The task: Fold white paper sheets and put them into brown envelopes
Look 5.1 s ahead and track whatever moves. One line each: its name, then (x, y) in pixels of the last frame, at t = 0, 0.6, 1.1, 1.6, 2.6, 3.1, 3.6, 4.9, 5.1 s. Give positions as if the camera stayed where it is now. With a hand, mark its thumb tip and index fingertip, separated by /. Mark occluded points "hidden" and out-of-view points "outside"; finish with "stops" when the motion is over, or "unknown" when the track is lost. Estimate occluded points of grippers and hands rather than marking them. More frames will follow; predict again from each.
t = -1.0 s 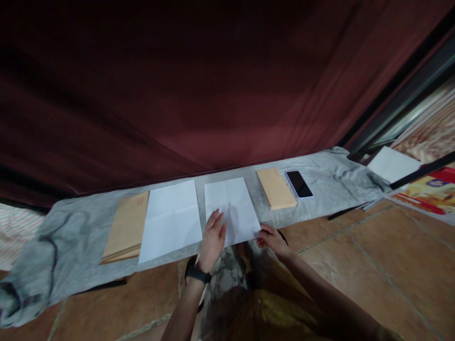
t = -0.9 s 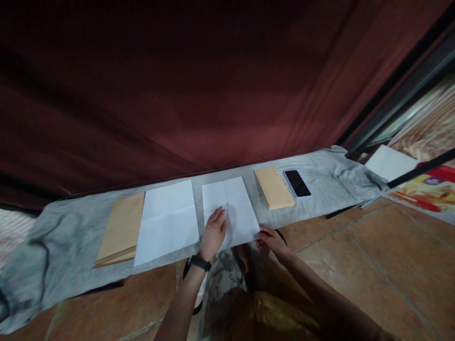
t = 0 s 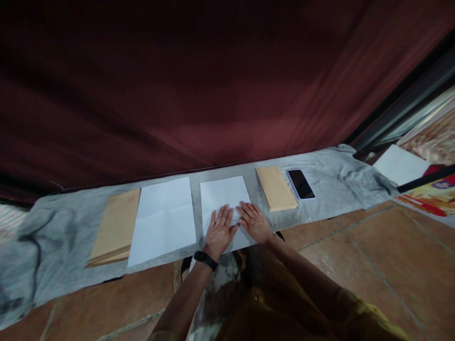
white paper sheet: (227, 210) (229, 213) (229, 213) (230, 213) (234, 226) (233, 216) (232, 208) stops
left hand: (237, 227)/(234, 211) (230, 235)/(227, 219) (199, 247)/(213, 229) (198, 253)/(214, 232) (205, 245)/(217, 233) (209, 233)/(212, 231) (212, 222)/(207, 213) stops
right hand: (240, 221)/(237, 209) (247, 222)/(243, 210) (261, 225)/(251, 215) (268, 237)/(253, 222) (264, 249)/(256, 242) (263, 226)/(257, 223) (259, 216)/(258, 209) (257, 215)/(257, 207) (241, 228)/(237, 214)

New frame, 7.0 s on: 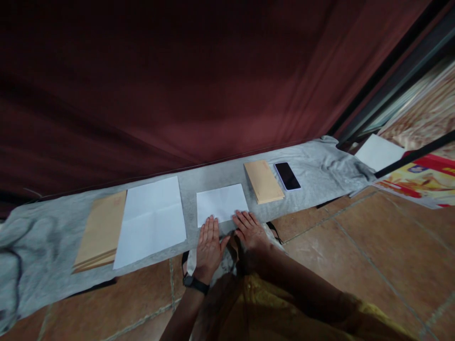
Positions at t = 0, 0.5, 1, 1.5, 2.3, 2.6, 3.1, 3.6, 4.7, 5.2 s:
left hand: (227, 238)/(217, 220) (218, 239)/(206, 222) (234, 236)/(225, 218) (224, 237)/(226, 218) (223, 237)/(213, 220) unknown
right hand: (237, 231)/(233, 218) (246, 229)/(242, 216) (248, 229)/(245, 215) (223, 236)/(220, 219) (233, 233)/(229, 218) (240, 230)/(236, 216) (245, 229)/(242, 215) (247, 225)/(244, 212) (234, 229)/(231, 216) (246, 226)/(244, 214)

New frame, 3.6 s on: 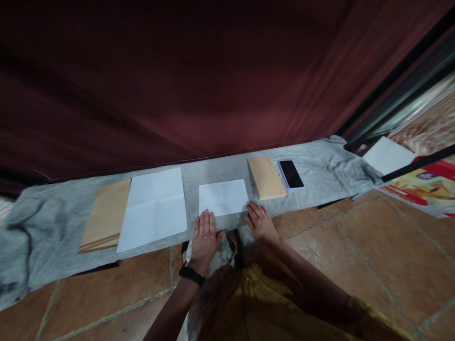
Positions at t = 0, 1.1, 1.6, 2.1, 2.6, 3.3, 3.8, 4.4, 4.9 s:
white paper sheet: (223, 198) (223, 198) (224, 197) (224, 200) (221, 201) (216, 206) (215, 202) stops
left hand: (221, 230)/(212, 214) (221, 229)/(212, 213) (209, 219)/(206, 209) (207, 210)/(200, 206) (208, 211)/(202, 215) (217, 224)/(213, 218) (197, 220)/(195, 219) (207, 219)/(202, 215) (206, 216)/(203, 212)
right hand: (247, 219)/(246, 207) (235, 223)/(232, 210) (247, 221)/(245, 208) (247, 212)/(246, 201) (248, 212)/(248, 199) (232, 210)/(231, 210) (232, 201)/(230, 201) (235, 200)/(232, 192) (237, 215)/(232, 205)

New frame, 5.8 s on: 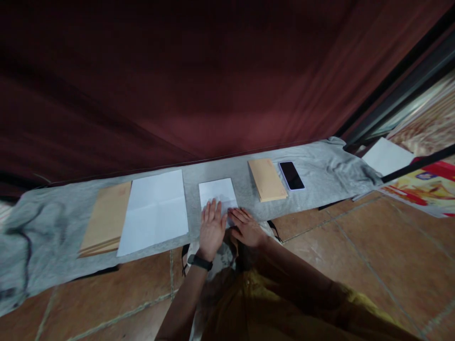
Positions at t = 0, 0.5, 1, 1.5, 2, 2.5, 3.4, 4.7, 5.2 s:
white paper sheet: (218, 202) (218, 202) (219, 202) (218, 202) (218, 202) (219, 203) (219, 204) (226, 210) (226, 211)
left hand: (222, 217)/(219, 204) (224, 213)/(225, 198) (222, 214)/(220, 199) (220, 214)/(210, 201) (216, 221)/(206, 207) (220, 232)/(223, 216) (221, 232)/(226, 216) (204, 237)/(216, 218) (206, 233)/(215, 217)
right hand: (232, 230)/(227, 216) (227, 212)/(225, 199) (226, 214)/(225, 200) (231, 214)/(229, 200) (236, 215)/(233, 202) (240, 228)/(234, 211) (243, 220)/(231, 214) (250, 222)/(239, 213) (250, 220)/(239, 212)

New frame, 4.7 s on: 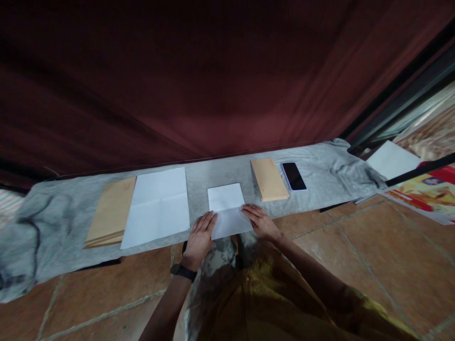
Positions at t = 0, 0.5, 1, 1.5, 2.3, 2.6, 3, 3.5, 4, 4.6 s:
left hand: (205, 234)/(217, 216) (207, 230)/(216, 215) (208, 225)/(216, 213) (210, 217)/(214, 214) (214, 215)/(212, 221) stops
right hand: (250, 221)/(240, 212) (251, 219)/(240, 211) (250, 217)/(240, 208) (246, 209)/(241, 207) (244, 209)/(244, 210) (244, 208)/(245, 209) (244, 209)/(244, 210) (244, 208)/(245, 209) (244, 208)/(245, 207) (229, 222)/(224, 210)

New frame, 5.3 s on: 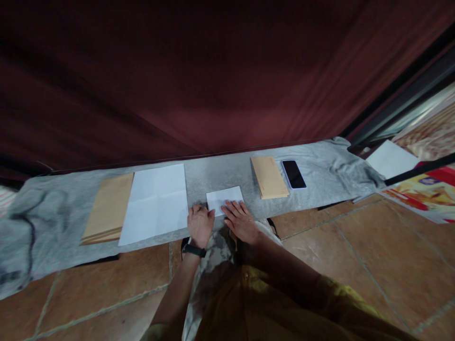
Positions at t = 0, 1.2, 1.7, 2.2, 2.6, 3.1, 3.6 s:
left hand: (212, 211)/(208, 215) (231, 231)/(226, 212) stops

